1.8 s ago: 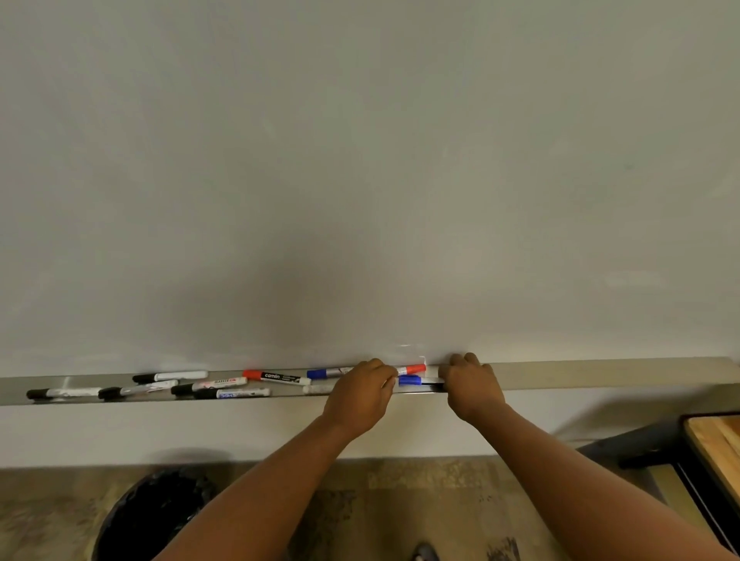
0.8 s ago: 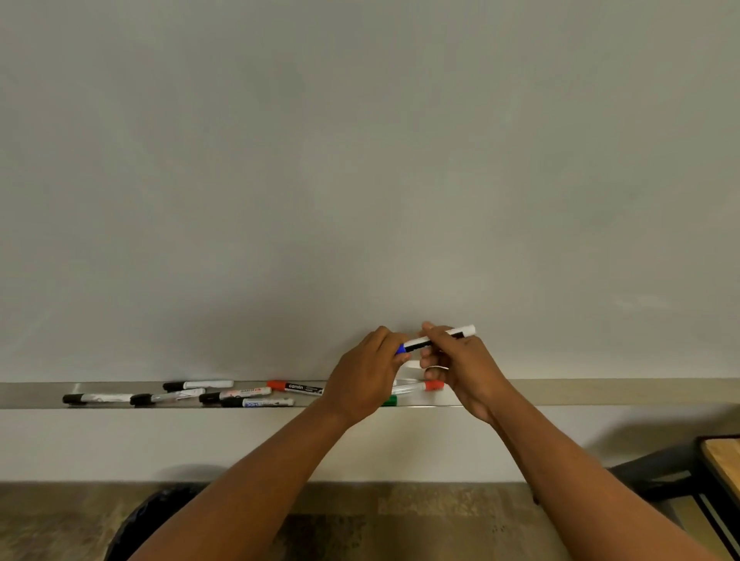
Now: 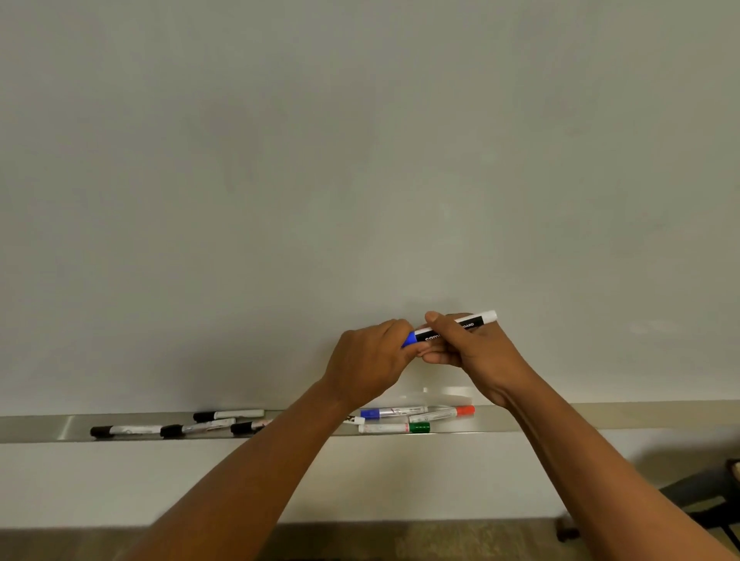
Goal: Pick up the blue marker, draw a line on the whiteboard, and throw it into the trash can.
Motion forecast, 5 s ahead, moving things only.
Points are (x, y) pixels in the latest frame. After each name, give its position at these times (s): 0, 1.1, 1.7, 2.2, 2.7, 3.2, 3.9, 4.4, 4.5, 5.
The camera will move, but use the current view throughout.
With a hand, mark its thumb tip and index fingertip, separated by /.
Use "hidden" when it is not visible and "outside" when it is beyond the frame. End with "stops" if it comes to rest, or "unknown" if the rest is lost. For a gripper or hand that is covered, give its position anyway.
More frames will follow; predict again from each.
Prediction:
white marker with blue tip: (450, 327) (489, 309) (494, 239) outside outside (428, 130) outside outside (494, 31) (525, 214)
blue marker cap: (408, 340) (430, 323) (430, 247) (316, 29) (295, 15) stops
left hand: (422, 336)/(397, 342) (442, 315)/(445, 277) (441, 234)/(441, 176) outside outside outside outside outside stops
right hand: (430, 315)/(420, 331) (450, 303)/(449, 286) (440, 237)/(450, 212) outside outside (428, 102)/(426, 89) outside outside (488, 1)/outside (520, 192)/(509, 184)

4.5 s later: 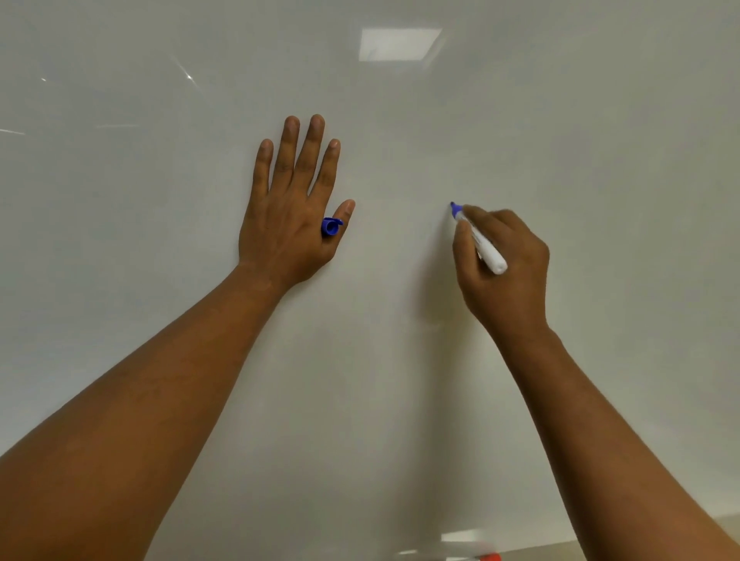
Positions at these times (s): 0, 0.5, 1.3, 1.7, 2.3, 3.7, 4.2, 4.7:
white marker with blue tip: (479, 239) (523, 358) (431, 226) (433, 313) (490, 381) (376, 415) (363, 446) (372, 456)
blue marker cap: (331, 227) (330, 228) (331, 228) (332, 227) (331, 227) (328, 421) (303, 438) (318, 476)
left hand: (349, 198)/(329, 133) (348, 197)/(328, 133) (348, 199)/(330, 137) (346, 198)/(328, 137) (345, 198)/(329, 137) (335, 434)/(335, 396) (296, 449)/(303, 426) (308, 485)/(320, 467)
right hand: (471, 221)/(464, 212) (514, 339)/(502, 330) (424, 212)/(417, 203) (427, 299)/(423, 282) (473, 370)/(458, 362) (338, 420)/(345, 394) (353, 433)/(341, 432) (359, 444)/(344, 460)

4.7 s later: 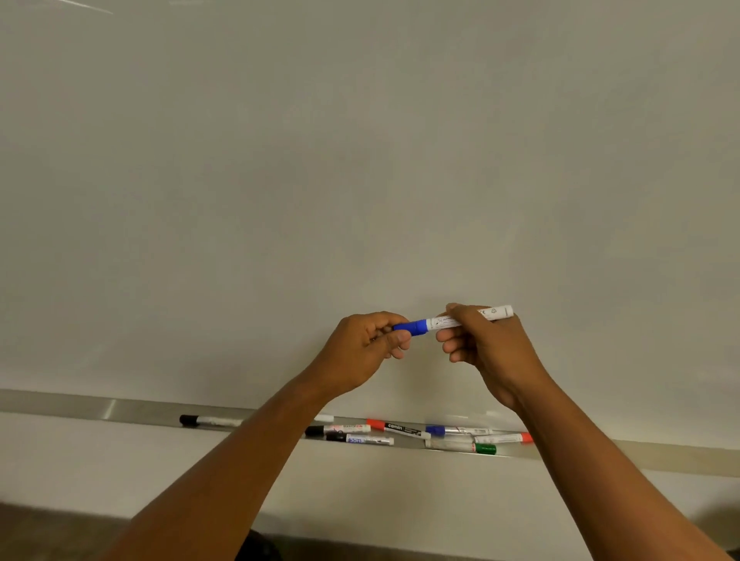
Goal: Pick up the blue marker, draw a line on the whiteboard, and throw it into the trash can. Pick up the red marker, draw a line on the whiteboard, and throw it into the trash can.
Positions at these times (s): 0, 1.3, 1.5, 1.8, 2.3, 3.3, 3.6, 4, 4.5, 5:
white marker with blue tip: (459, 320) (196, 478) (173, 510) (190, 550) outside hidden hidden hidden hidden hidden
blue marker cap: (409, 329) (165, 490) (148, 520) (175, 555) outside hidden hidden hidden hidden hidden
red marker cap: (527, 437) (527, 437) (527, 437) (527, 437) (527, 437) (527, 437) (527, 437) (527, 437) (511, 419) (493, 399)
left hand: (399, 335)/(408, 324) (166, 498)/(170, 483) (141, 537)/(146, 525) outside outside (201, 488)/(204, 471) (249, 441)/(256, 425) (358, 436)/(364, 425) (449, 440)/(452, 431) (457, 436)/(458, 426)
right hand: (450, 308)/(435, 319) (225, 461)/(216, 465) (200, 494)/(192, 500) (201, 542)/(199, 554) outside (230, 472)/(229, 469) (276, 442)/(275, 439) (412, 427)/(408, 424) (521, 443)/(506, 436) (521, 443)/(512, 434)

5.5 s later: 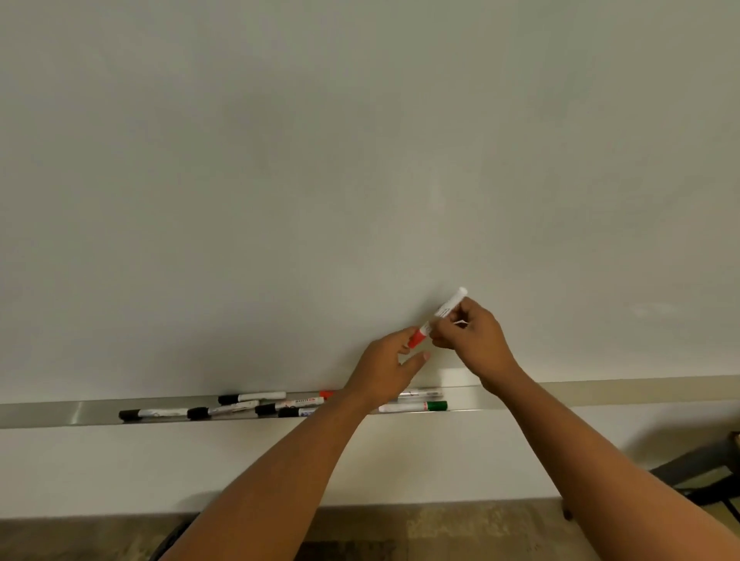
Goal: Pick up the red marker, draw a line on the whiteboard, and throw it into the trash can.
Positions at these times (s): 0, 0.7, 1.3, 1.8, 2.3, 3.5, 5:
white marker with red tip: (439, 317) (404, 295) (398, 299) (395, 275) (368, 210) outside (434, 215)
red marker cap: (416, 339) (361, 304) (340, 303) (345, 283) (340, 231) outside outside
left hand: (427, 350)/(420, 326) (364, 308)/(367, 288) (344, 307)/(351, 294) (360, 295)/(365, 286) (347, 225)/(341, 218) outside outside
right hand: (434, 323)/(441, 323) (386, 267)/(372, 293) (370, 291)/(353, 295) (359, 263)/(348, 274) (328, 203)/(326, 219) outside (427, 201)/(425, 183)

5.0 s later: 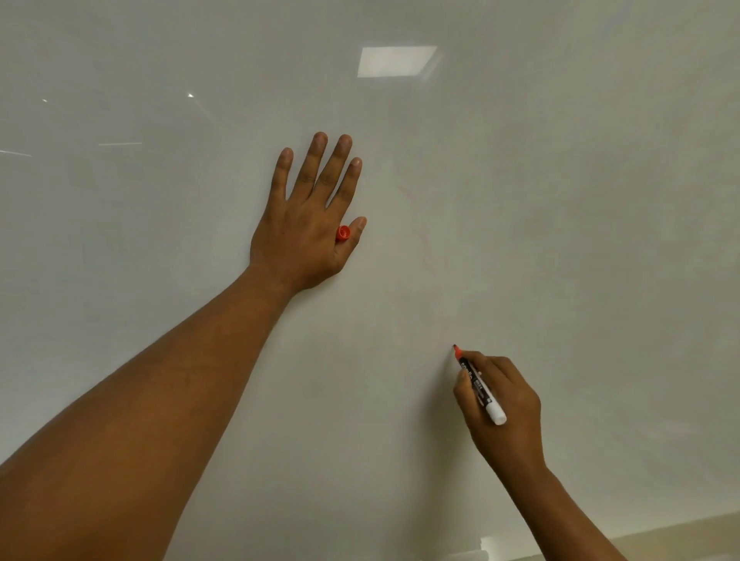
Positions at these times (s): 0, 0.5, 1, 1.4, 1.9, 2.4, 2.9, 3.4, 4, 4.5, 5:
white marker with red tip: (480, 386) (441, 203) (468, 249) (488, 340) (468, 300) (415, 223) (446, 341) (488, 395) (470, 360) (446, 410) (433, 442)
red marker cap: (343, 232) (341, 234) (341, 233) (343, 233) (343, 234) (342, 235) (342, 235) (341, 234) (355, 285) (364, 394) (370, 441)
left hand: (364, 216)/(354, 153) (363, 215)/(353, 152) (360, 214)/(352, 153) (360, 214)/(353, 153) (359, 214)/(351, 152) (361, 218)/(351, 153) (361, 216)/(352, 154) (360, 215)/(353, 155) (368, 261)/(363, 255) (386, 375)/(350, 403) (385, 424)/(359, 448)
right hand: (468, 372)/(461, 354) (427, 192)/(427, 168) (461, 241)/(452, 229) (483, 330)/(475, 311) (457, 292)/(456, 267) (406, 215)/(409, 189) (438, 336)/(435, 315) (476, 388)/(471, 368) (454, 344)/(444, 330) (429, 401)/(407, 390) (425, 441)/(403, 439)

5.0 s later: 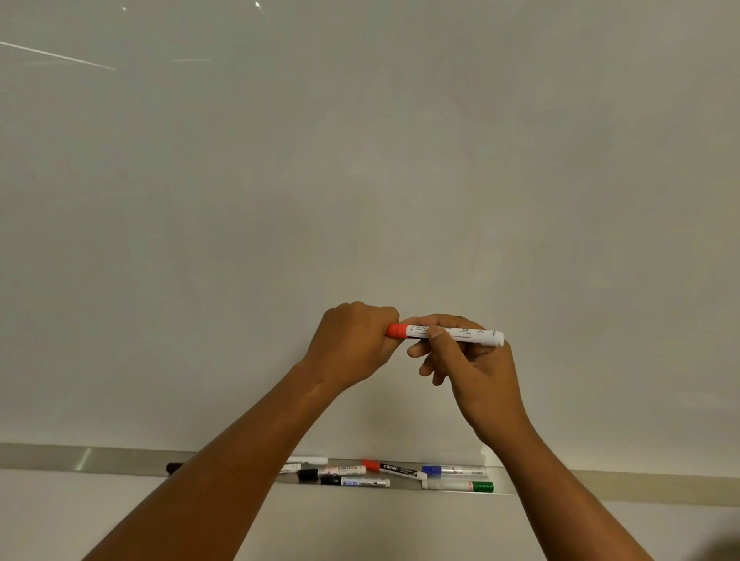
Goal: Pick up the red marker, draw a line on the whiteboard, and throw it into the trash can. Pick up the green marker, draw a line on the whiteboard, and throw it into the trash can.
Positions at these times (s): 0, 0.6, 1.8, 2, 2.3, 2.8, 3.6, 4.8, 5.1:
white marker with red tip: (445, 334) (413, 356) (209, 516) outside outside outside hidden hidden hidden
red marker cap: (392, 331) (369, 359) (178, 536) outside outside hidden hidden hidden hidden
left hand: (407, 320)/(382, 334) (373, 356)/(382, 357) (188, 535)/(192, 527) outside outside outside outside (385, 470)/(392, 467) (394, 472)/(399, 466)
right hand: (436, 325)/(418, 323) (417, 345)/(411, 349) (237, 493)/(227, 499) (209, 542)/(194, 553) outside outside outside (456, 478)/(440, 471) (457, 484)/(447, 476)

